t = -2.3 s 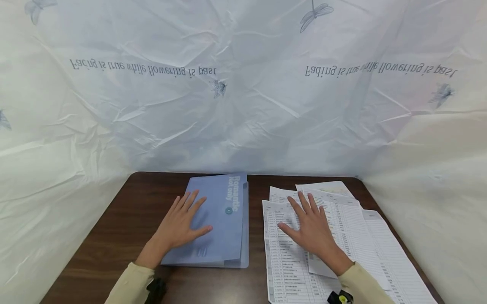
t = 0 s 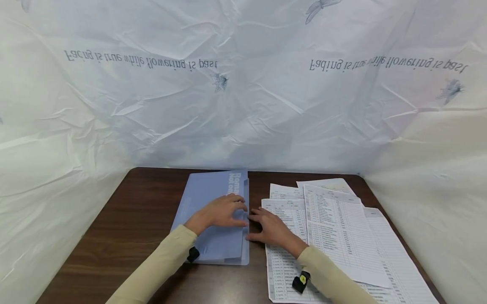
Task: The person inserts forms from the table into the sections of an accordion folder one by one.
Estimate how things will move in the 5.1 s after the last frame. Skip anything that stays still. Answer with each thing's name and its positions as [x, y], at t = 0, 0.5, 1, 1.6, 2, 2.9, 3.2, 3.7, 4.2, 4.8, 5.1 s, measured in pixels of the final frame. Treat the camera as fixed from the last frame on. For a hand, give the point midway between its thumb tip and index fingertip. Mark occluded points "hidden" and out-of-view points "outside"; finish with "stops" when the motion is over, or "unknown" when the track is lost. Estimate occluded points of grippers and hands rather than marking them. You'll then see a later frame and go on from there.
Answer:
blue plastic accordion folder: [212, 228] [213, 228] [213, 227] [211, 223] [211, 221] [209, 217] stops
left hand: [248, 220] [248, 221] [246, 214] [241, 204] [236, 200] [223, 193] [216, 192] [213, 191] [209, 189] stops
right hand: [248, 229] [248, 230] [248, 229] [248, 230] [248, 230] [248, 230] [248, 230] [248, 231] [248, 231] [254, 224] [273, 218]

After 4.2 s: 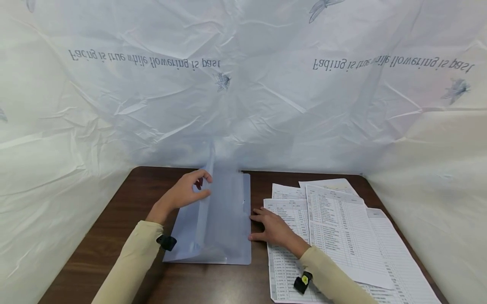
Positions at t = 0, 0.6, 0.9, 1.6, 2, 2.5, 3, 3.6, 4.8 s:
right hand: [250, 230] [256, 224] [275, 218] [327, 217] [351, 225] [371, 231] [377, 238] [378, 242] [386, 236]

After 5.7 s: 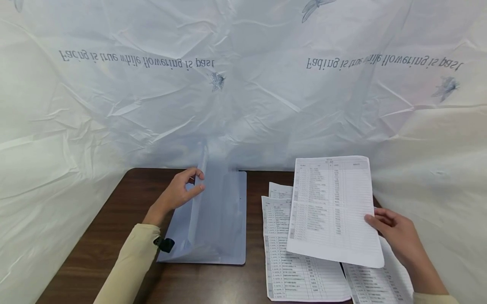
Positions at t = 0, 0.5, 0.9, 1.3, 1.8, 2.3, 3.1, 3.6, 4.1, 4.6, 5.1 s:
blue plastic accordion folder: [206, 213] [206, 213] [206, 212] [205, 213] [205, 213] [204, 212] [197, 214] stops
white printed form: [334, 208] [319, 196] [301, 188] [285, 184] [269, 182] [256, 184] [239, 190] [234, 193] [229, 193] [222, 194] [216, 196]
right hand: [372, 215] [357, 203] [338, 196] [321, 189] [304, 186] [290, 183] [269, 187] [260, 188] [251, 188] [239, 187] [229, 190]

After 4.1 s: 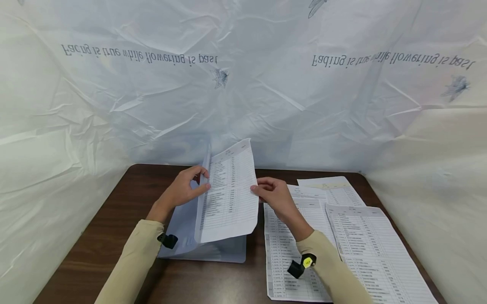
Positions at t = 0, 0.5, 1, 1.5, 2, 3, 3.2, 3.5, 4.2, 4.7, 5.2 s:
white printed form: [231, 192] [224, 193] [218, 194] [213, 197] [213, 198] [210, 200] stops
right hand: [254, 186] [242, 186] [231, 189] [224, 191] [223, 192] [216, 194] [223, 188] [248, 186] [308, 199] [357, 214] [393, 240]

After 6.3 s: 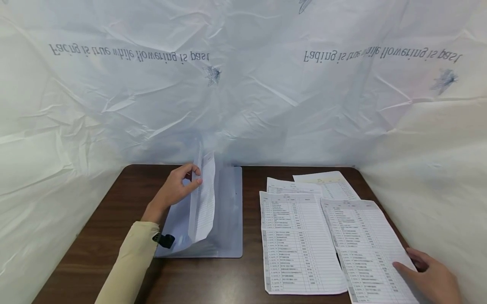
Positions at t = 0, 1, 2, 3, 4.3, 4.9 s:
white printed form: [367, 248] [374, 240] [373, 216] [344, 198] [292, 187] [273, 186]
right hand: [407, 264] [424, 255] [420, 225] [381, 210] [326, 200] [308, 198]

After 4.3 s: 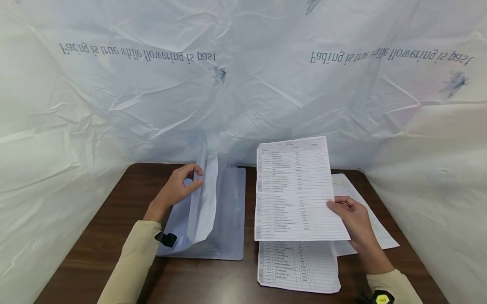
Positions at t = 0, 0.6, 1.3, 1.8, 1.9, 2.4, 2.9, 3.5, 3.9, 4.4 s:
white printed form: [298, 188] [278, 187] [267, 189] [256, 189] [253, 190] [244, 195] [236, 195] [228, 198] [224, 198] [220, 196]
right hand: [331, 202] [312, 200] [300, 200] [290, 199] [288, 199] [277, 203] [269, 205] [254, 205] [242, 203] [230, 201]

